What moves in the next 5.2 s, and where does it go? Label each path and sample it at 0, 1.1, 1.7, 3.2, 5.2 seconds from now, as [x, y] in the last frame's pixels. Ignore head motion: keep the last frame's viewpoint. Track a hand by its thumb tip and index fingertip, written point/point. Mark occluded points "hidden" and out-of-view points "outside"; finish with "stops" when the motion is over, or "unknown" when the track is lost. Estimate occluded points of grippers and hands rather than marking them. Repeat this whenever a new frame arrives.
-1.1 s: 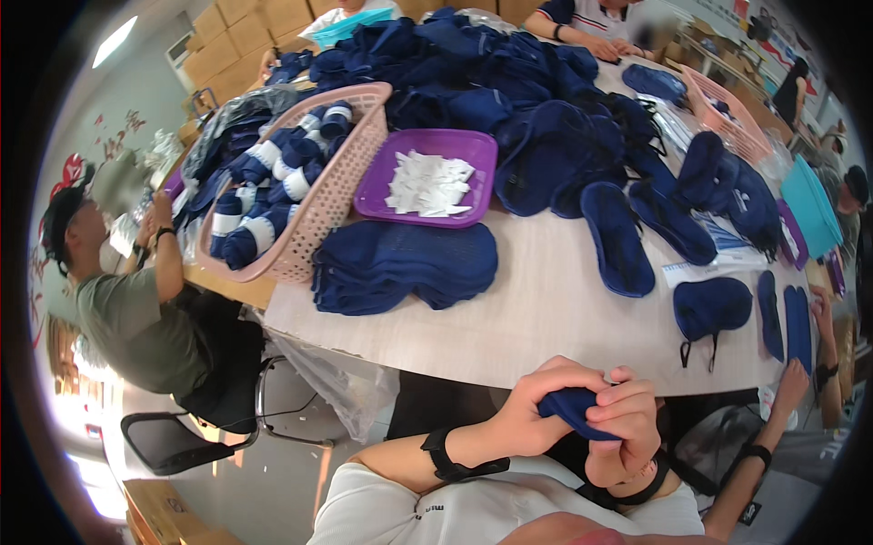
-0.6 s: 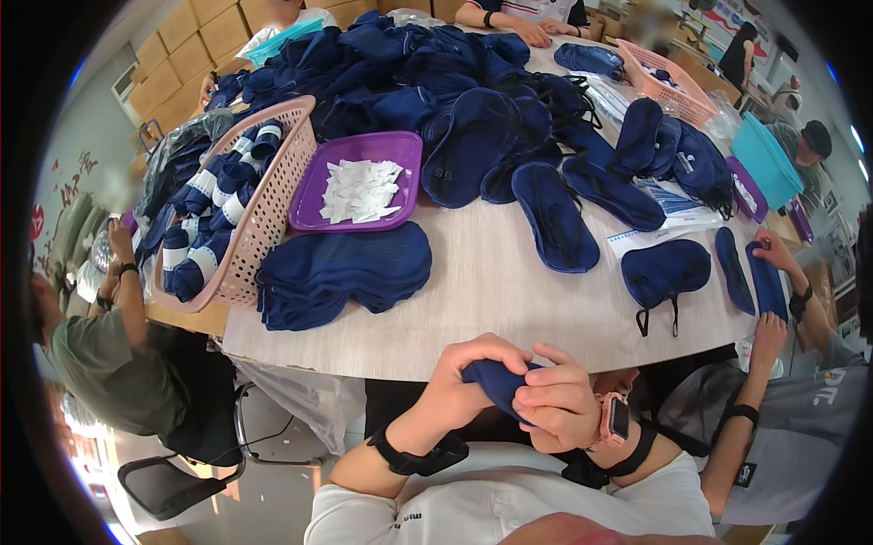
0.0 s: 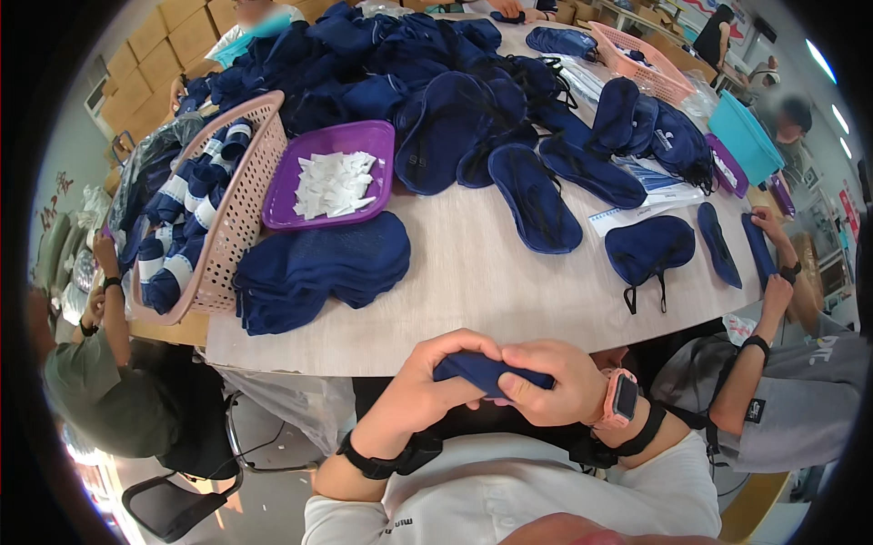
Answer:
rolled navy blue socks: [491, 375] [491, 351] [491, 339] [491, 341] [474, 351]
left hand: [483, 396]/[490, 361] [490, 367]/[487, 343] [496, 358]/[490, 328] [500, 362]/[495, 316] [333, 343]/[326, 284]
right hand: [496, 395]/[496, 371] [504, 370]/[493, 354] [503, 358]/[495, 338] [505, 363]/[499, 344] [484, 374]/[475, 350]

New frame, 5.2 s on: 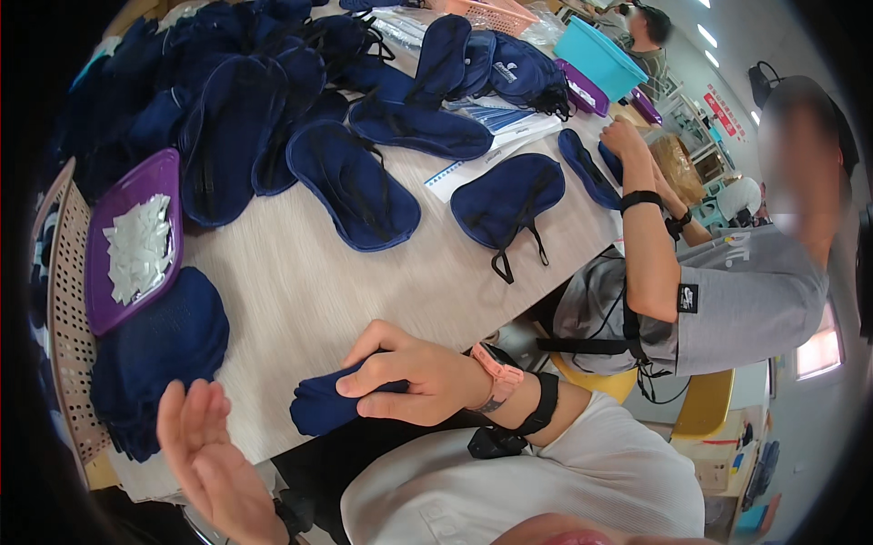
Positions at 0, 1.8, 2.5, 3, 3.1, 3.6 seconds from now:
rolled navy blue socks: [344, 394] [336, 375] [338, 388] [342, 376] [339, 384] [345, 394]
left hand: [193, 458]/[162, 382] [327, 384]/[314, 377] [329, 423]/[314, 348] [344, 384]/[338, 355] [339, 390]/[335, 366] [363, 406]/[342, 371]
right hand: [368, 412]/[343, 395] [359, 397]/[339, 388] [362, 418]/[354, 401] [369, 424]/[362, 414] [382, 423]/[362, 415] [441, 254]/[423, 204]

